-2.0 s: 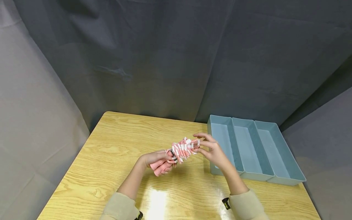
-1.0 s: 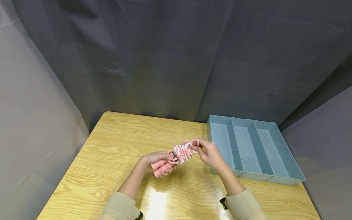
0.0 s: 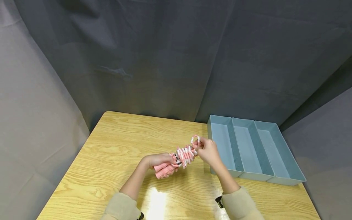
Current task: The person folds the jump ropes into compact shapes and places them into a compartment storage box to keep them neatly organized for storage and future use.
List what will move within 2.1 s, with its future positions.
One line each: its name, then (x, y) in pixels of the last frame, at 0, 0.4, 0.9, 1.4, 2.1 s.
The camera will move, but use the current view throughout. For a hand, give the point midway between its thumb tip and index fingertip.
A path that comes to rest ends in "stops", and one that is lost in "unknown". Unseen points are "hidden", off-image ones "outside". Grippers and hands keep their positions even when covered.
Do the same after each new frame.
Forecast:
pink and white beaded jump rope: (180, 158) (178, 158) (178, 155) (180, 152) (187, 149)
left hand: (180, 166) (179, 166) (180, 163) (181, 161) (190, 158)
right hand: (199, 145) (196, 145) (196, 141) (206, 138) (225, 142)

